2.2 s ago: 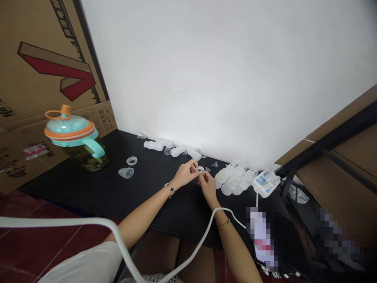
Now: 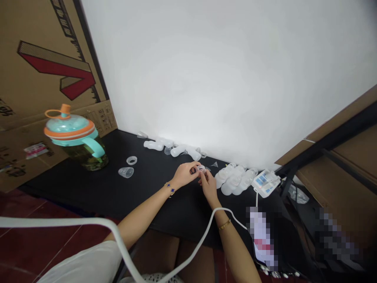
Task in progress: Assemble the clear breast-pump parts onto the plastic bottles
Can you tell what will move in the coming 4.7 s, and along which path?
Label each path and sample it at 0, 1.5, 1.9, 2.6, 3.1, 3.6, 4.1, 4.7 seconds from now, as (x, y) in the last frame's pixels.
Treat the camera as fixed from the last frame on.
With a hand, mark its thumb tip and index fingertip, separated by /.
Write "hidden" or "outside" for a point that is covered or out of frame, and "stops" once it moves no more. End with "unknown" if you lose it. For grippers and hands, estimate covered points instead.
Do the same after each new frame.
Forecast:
right hand: (201, 171)/(199, 174) (205, 170)/(203, 168) (206, 171)/(204, 168) (204, 171)/(203, 166) (204, 171)/(202, 168) stops

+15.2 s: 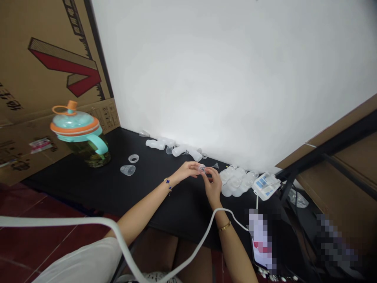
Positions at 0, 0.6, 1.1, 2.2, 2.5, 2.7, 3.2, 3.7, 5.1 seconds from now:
translucent plastic bottle: (178, 150) (178, 150) (178, 150) (178, 150) (181, 149) (181, 150) (180, 150) (178, 155) (191, 161)
left hand: (202, 173)/(203, 168) (201, 170)/(203, 167) (200, 171)/(201, 170) (180, 158)/(180, 150) (179, 158)/(179, 150) (180, 158)/(180, 152) (176, 158)/(178, 150) (178, 159)/(177, 154) (191, 163)/(193, 157)

